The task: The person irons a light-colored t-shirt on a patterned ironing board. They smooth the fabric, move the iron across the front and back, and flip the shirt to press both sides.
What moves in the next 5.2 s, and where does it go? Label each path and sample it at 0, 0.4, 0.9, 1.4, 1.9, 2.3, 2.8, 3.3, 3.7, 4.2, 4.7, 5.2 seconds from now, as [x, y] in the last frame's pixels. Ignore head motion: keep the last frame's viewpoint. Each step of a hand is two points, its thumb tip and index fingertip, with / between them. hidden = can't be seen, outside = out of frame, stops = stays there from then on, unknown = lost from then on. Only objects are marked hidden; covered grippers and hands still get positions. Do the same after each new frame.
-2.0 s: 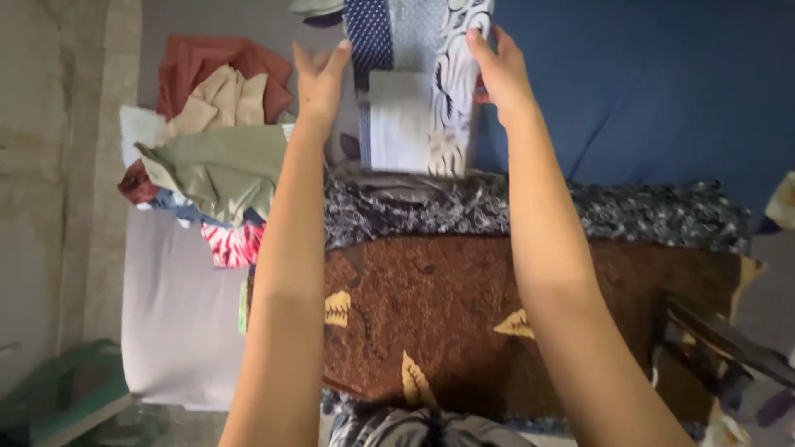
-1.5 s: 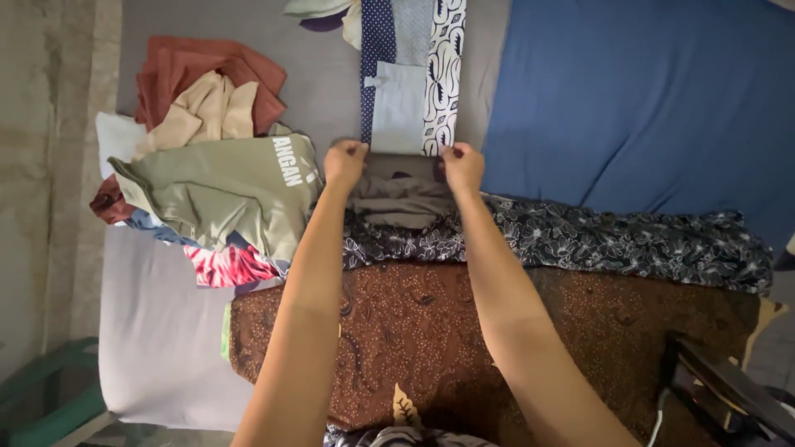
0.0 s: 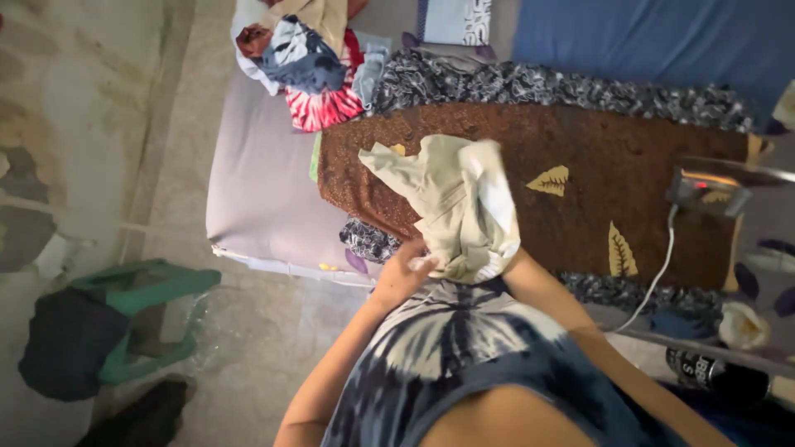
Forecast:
light olive t-shirt with white print: [453, 205] [496, 224] [511, 214] [484, 213] [488, 212] [474, 206] [437, 212] [428, 189] [359, 173] [380, 164] [434, 192] [424, 199]
left hand: [436, 265]/[427, 243] [458, 240]/[446, 226] [341, 207]/[341, 206] [401, 249]/[398, 237] [423, 244]/[421, 232] [458, 210]/[467, 196] [428, 209]/[432, 211] [307, 119]/[329, 116] [348, 72]/[356, 89] [252, 120]/[257, 104] [419, 215]/[422, 210] [490, 170]/[474, 179]
right hand: [516, 214]/[479, 220] [568, 241]/[529, 230] [646, 282]/[603, 251] [581, 233]/[593, 226] [606, 260]/[628, 270] [469, 273]/[462, 267] [487, 211]/[477, 201] [586, 232]/[581, 231] [439, 229]/[438, 205] [532, 116]/[531, 103] [578, 245]/[575, 243] [569, 268]/[561, 282]

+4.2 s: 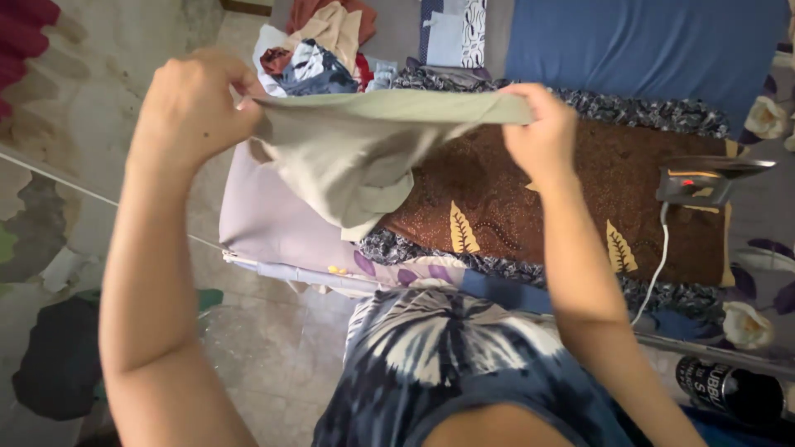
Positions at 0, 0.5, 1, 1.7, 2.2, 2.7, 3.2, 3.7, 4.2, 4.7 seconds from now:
light olive t-shirt with white print: [366, 149] [425, 188] [415, 200] [457, 200] [468, 170] [446, 179] [440, 193] [444, 186] [473, 177] [476, 180]
left hand: [247, 106]/[252, 93] [413, 211]/[416, 206] [483, 168]/[468, 177] [473, 193]/[466, 202] [416, 129]/[420, 140] [413, 158]/[386, 131] [434, 189]/[414, 138] [446, 178]/[427, 131] [405, 132]/[404, 123] [396, 135]/[409, 133]
right hand: [505, 102]/[503, 89] [568, 235]/[565, 233] [564, 261]/[557, 276] [614, 208]/[616, 206] [665, 195]/[673, 180] [641, 215]/[634, 212] [515, 251]/[517, 245] [536, 220]/[547, 210] [681, 200]/[701, 205] [686, 205]/[685, 204]

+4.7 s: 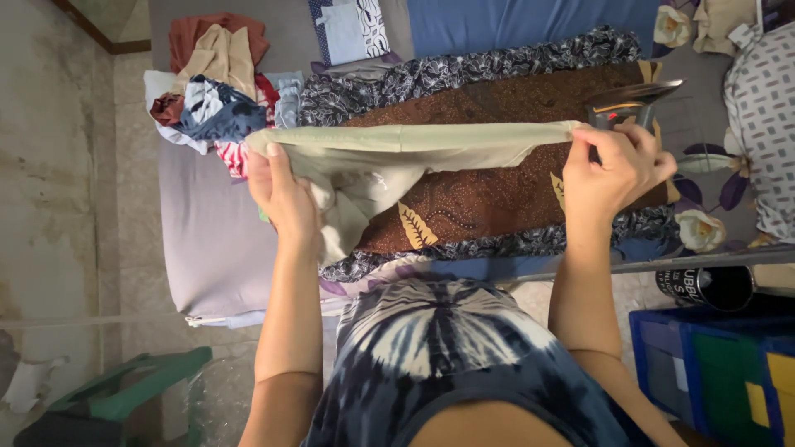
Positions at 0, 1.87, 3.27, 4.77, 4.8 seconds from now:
light olive t-shirt with white print: [370, 168] [280, 303] [396, 221] [385, 219] [385, 220]
left hand: [272, 147]/[284, 141] [70, 307]/[65, 302] [395, 145]/[390, 145] [450, 216]/[455, 189] [449, 217]/[455, 190]
right hand: [579, 131]/[576, 131] [485, 216]/[499, 217] [513, 189]/[519, 191] [490, 269]/[495, 271] [490, 270]/[494, 271]

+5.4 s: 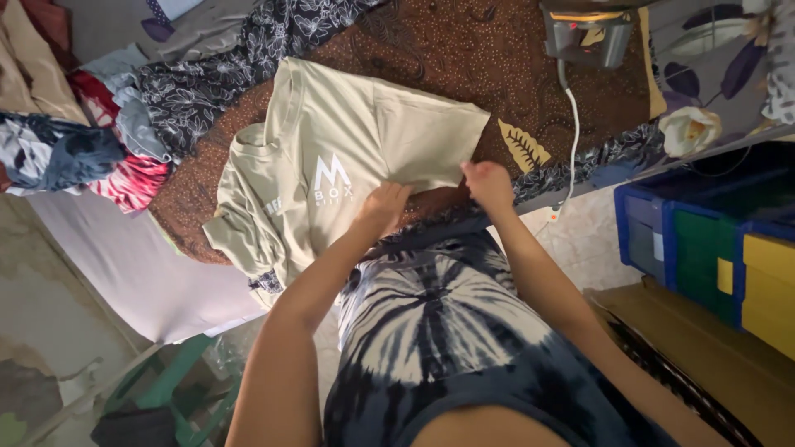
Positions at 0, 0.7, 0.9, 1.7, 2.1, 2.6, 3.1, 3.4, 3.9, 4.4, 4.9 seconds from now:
light olive t-shirt with white print: [329, 168] [336, 172] [340, 169] [358, 168] [345, 161] [338, 156] [331, 159] [330, 164] [344, 150] [326, 156] [334, 162]
electric clothes iron: [589, 30] [589, 30] [589, 30] [589, 30] [589, 30] [589, 30] [589, 30] [589, 30] [589, 30] [581, 17] [399, 113]
left hand: [405, 200]/[411, 183] [457, 179]/[453, 183] [451, 177]/[458, 171] [413, 94]/[386, 92] [395, 77]/[388, 66] [440, 132]/[445, 91] [435, 135]/[448, 95] [420, 139]/[421, 84] [392, 100]/[377, 57] [446, 168]/[433, 121] [360, 73]/[352, 75]
right hand: [466, 166]/[473, 180] [485, 92]/[493, 103] [498, 98]/[513, 98] [487, 106]/[501, 109] [486, 99]/[496, 103] [454, 161]/[461, 175] [404, 134]/[418, 97] [414, 120]/[448, 89] [493, 90]/[538, 88] [588, 33]/[599, 36] [416, 132]/[440, 141]

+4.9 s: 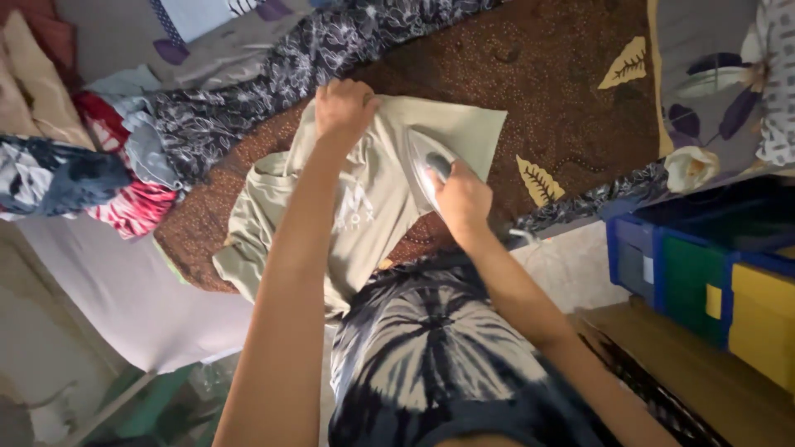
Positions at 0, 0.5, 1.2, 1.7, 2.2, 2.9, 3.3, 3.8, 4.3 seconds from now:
electric clothes iron: [435, 171] [422, 150] [445, 137] [493, 133] [466, 153] [481, 211] [482, 211] [447, 201] [413, 155]
left hand: [377, 99]/[368, 100] [371, 91]/[363, 108] [374, 100]/[358, 105] [374, 102]/[359, 104] [373, 105]/[358, 105] [387, 156]/[377, 141] [408, 231]/[399, 232] [406, 238]/[400, 234] [406, 241]/[401, 234]
right hand: [436, 165]/[459, 174] [418, 145]/[442, 148] [443, 128]/[465, 137] [491, 128]/[512, 142] [465, 144]/[490, 147] [474, 221]/[498, 214] [477, 230]/[496, 210] [440, 199]/[468, 199] [407, 148]/[431, 152]

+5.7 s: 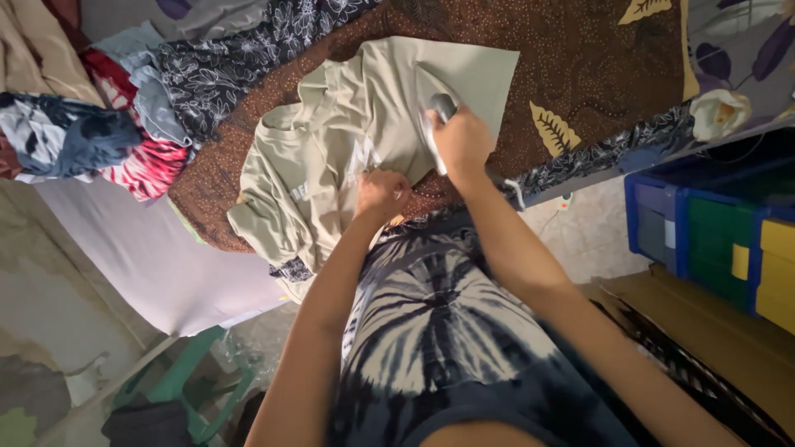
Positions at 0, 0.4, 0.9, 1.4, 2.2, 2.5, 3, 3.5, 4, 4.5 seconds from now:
electric clothes iron: [442, 117] [440, 121] [489, 120] [427, 107] [424, 80] [469, 83] [483, 119] [493, 143] [430, 102] [504, 67]
left hand: [409, 190]/[404, 188] [411, 192]/[406, 189] [410, 190]/[405, 186] [412, 190]/[407, 187] [405, 186]/[406, 187] [404, 189]/[405, 189] [410, 194]/[406, 191] [410, 191]/[406, 189] [412, 192]/[406, 189] [391, 194]/[386, 181]
right hand: [434, 115]/[454, 124] [432, 122]/[451, 128] [482, 125]/[511, 128] [424, 108]/[446, 107] [422, 72]/[443, 78] [470, 77]/[494, 90] [478, 135]/[503, 124] [486, 160]/[507, 146] [417, 102]/[441, 105] [496, 65]/[529, 74]

